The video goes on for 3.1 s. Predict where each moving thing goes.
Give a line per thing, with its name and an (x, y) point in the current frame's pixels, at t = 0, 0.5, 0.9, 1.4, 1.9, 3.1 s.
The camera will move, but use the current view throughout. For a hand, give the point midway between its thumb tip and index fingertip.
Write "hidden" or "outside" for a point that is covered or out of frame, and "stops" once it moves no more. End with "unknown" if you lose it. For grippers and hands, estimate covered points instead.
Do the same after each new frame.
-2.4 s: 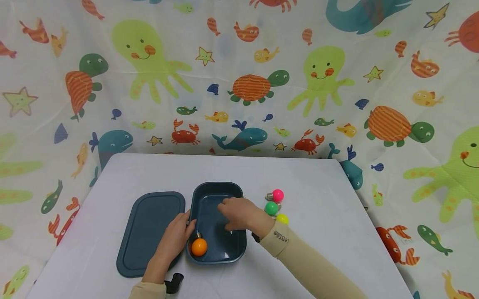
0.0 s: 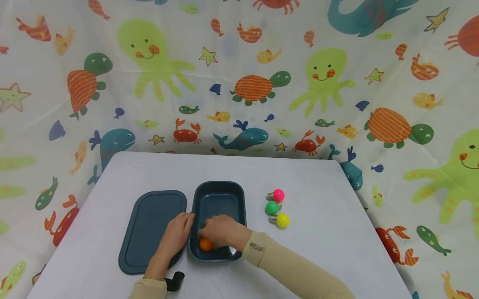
orange light bulb: (206, 243) (215, 227) (232, 207) (257, 206) (271, 227) (273, 233)
right hand: (201, 245) (211, 228) (229, 210) (255, 209) (270, 230) (273, 235)

